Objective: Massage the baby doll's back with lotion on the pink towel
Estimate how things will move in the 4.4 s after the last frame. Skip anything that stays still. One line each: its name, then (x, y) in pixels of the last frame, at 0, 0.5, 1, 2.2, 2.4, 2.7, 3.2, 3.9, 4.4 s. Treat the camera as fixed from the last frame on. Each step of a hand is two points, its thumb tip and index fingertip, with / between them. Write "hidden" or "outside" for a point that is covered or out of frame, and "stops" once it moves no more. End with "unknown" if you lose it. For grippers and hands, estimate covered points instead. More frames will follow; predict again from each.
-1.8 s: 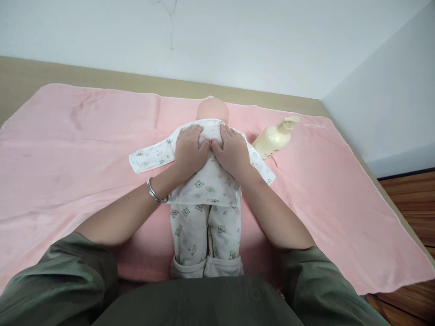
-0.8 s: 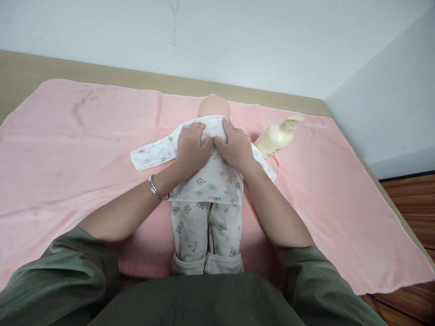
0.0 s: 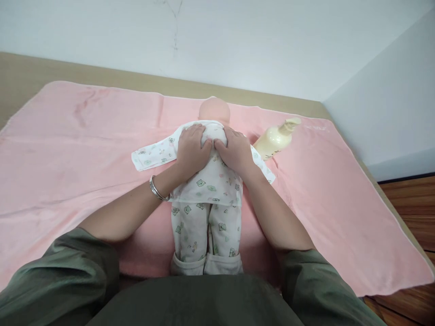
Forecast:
baby doll in white patterned pajamas: (207, 184) (208, 184) (208, 185) (207, 184) (207, 185) (207, 184) (209, 184) (223, 185) (223, 185)
left hand: (208, 138)/(206, 127) (208, 138)/(207, 127) (209, 138)/(208, 127) (207, 138)/(208, 127) (207, 138)/(207, 128) (208, 137)/(208, 128) (209, 137)/(207, 127) (253, 104)/(259, 106) (266, 90)/(279, 99)
right hand: (216, 138)/(219, 133) (217, 138)/(219, 135) (220, 141)/(225, 142) (222, 139)/(220, 121) (219, 139)/(218, 124) (222, 136)/(221, 118) (254, 118)/(242, 107) (330, 96)/(340, 69) (279, 107)/(273, 108)

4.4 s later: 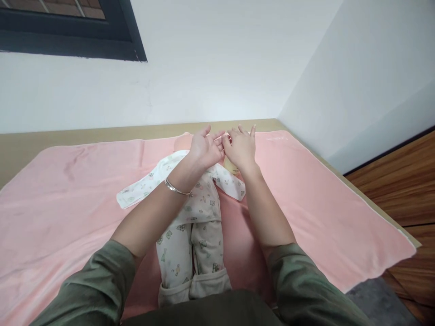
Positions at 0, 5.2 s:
left hand: (211, 126)/(225, 129) (137, 147)/(185, 141)
right hand: (225, 134)/(225, 135) (163, 169)/(168, 130)

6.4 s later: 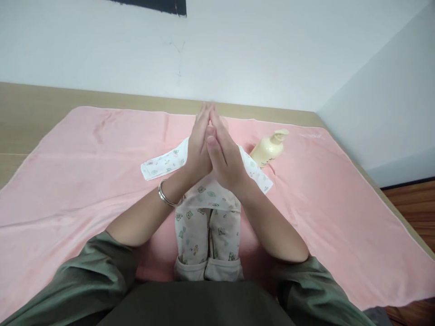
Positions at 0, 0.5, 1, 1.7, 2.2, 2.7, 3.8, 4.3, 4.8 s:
left hand: (215, 125)/(226, 117) (207, 147)/(212, 142) (199, 147)/(207, 141) (201, 149)/(208, 141) (205, 148)/(203, 136) (205, 152)/(206, 139) (213, 156)/(215, 144) (215, 159)/(214, 145) (208, 150)/(209, 141)
right hand: (209, 134)/(198, 111) (210, 146)/(204, 139) (206, 158)/(200, 147) (208, 153)/(208, 137) (212, 153)/(212, 139) (214, 156)/(223, 145) (218, 149)/(221, 144) (219, 148)/(220, 143) (218, 150)/(220, 147)

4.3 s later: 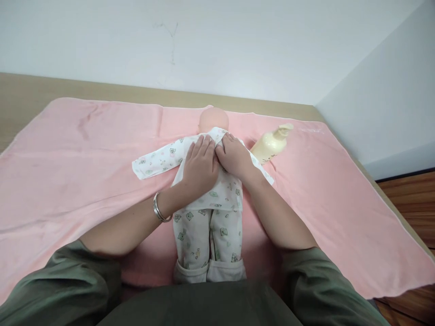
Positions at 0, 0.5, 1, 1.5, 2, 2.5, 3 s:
left hand: (215, 156)/(213, 140) (207, 146)/(207, 136) (205, 142)/(204, 134) (209, 150)/(210, 140) (206, 146)/(207, 135) stops
right hand: (218, 143)/(219, 138) (217, 146)/(219, 142) (212, 153)/(220, 140) (216, 145)/(221, 132) (215, 148)/(218, 133) stops

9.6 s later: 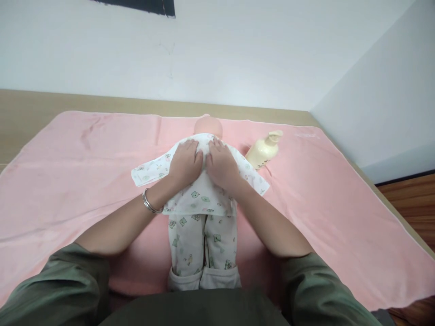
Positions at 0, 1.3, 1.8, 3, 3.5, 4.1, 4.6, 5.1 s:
left hand: (199, 149)/(200, 142) (201, 151)/(203, 148) (200, 147)/(201, 143) (201, 151)/(202, 148) (201, 148)/(203, 149) (205, 156)/(208, 149) (201, 149)/(204, 148) (201, 149)/(204, 141)

